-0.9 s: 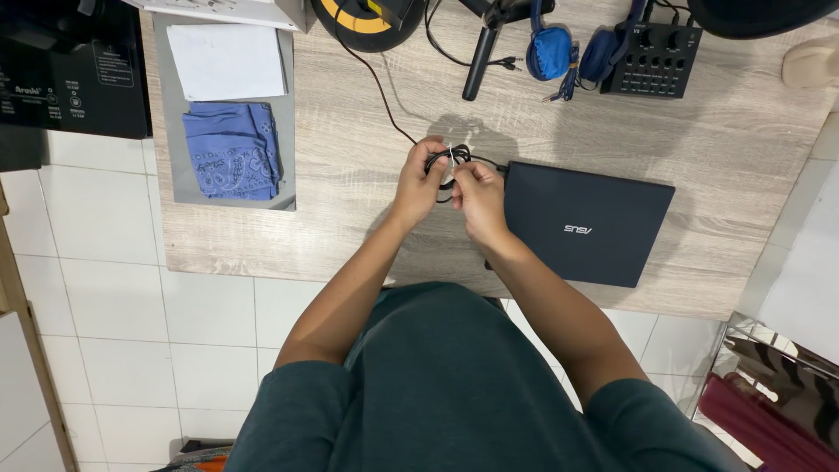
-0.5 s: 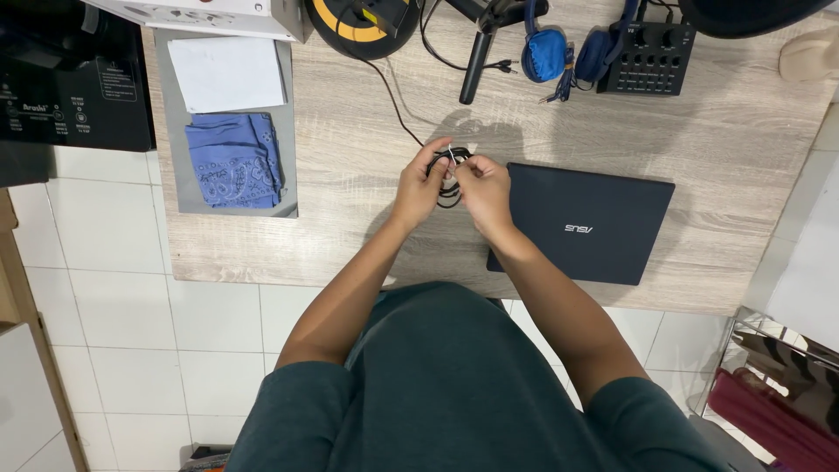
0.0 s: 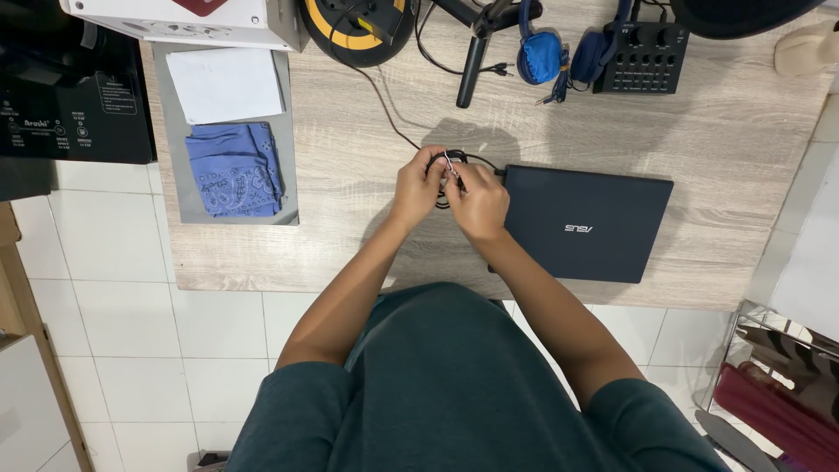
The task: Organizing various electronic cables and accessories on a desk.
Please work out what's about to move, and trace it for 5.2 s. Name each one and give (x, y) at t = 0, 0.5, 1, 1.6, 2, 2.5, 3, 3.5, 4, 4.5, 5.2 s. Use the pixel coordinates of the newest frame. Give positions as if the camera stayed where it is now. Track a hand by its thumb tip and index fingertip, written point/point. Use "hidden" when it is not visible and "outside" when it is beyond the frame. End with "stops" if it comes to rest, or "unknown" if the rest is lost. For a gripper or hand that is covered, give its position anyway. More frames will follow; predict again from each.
coiled black charger cable with white tie: (447, 173) (447, 179) (448, 183) (447, 186) (445, 186) (443, 194) (448, 189) (450, 190) (451, 184) stops
left hand: (443, 159)/(447, 152) (445, 165)/(450, 165) (442, 161)/(450, 167) (447, 161)/(451, 166) (446, 160)/(449, 159) (449, 166)/(456, 168) (450, 167)/(458, 158) (449, 167)/(455, 158) (454, 172)/(459, 163) (450, 166)/(454, 157) (447, 169)/(452, 158)
right hand: (451, 175)/(454, 164) (450, 178)/(453, 172) (452, 183)/(453, 177) (451, 187)/(454, 179) (448, 182)/(456, 181) (445, 193)/(454, 192) (458, 175)/(453, 183) (461, 183)/(461, 171) (456, 179)/(458, 181) (453, 188)/(460, 173) (462, 167)/(464, 167)

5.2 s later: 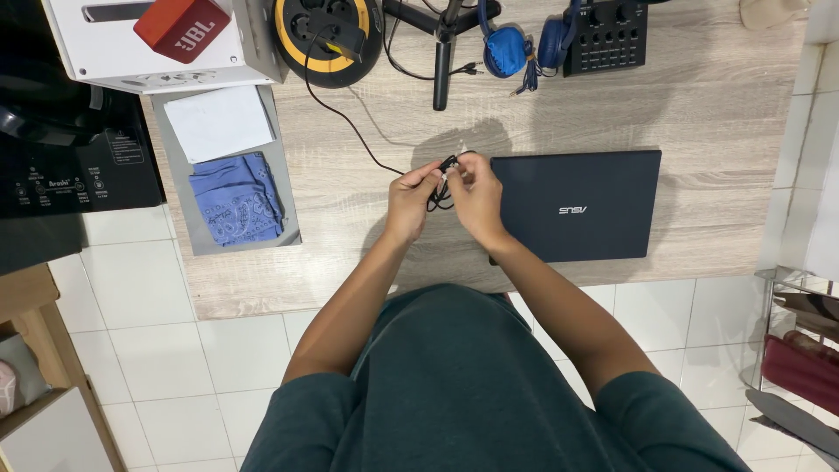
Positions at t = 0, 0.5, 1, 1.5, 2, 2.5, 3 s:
coiled black charger cable with white tie: (440, 184) (437, 185) (442, 176) (440, 185) (437, 191) (436, 200) (418, 193)
left hand: (437, 174)/(440, 163) (432, 169)/(439, 162) (438, 177)/(442, 164) (435, 175)/(443, 165) (434, 181)/(440, 174) (425, 181)/(432, 179) (415, 178)/(412, 170)
right hand: (450, 170)/(453, 170) (442, 183)/(446, 172) (448, 175)/(444, 181) (444, 183)/(451, 183) (439, 186)/(442, 187) (434, 190)/(437, 175) (440, 188)/(433, 161)

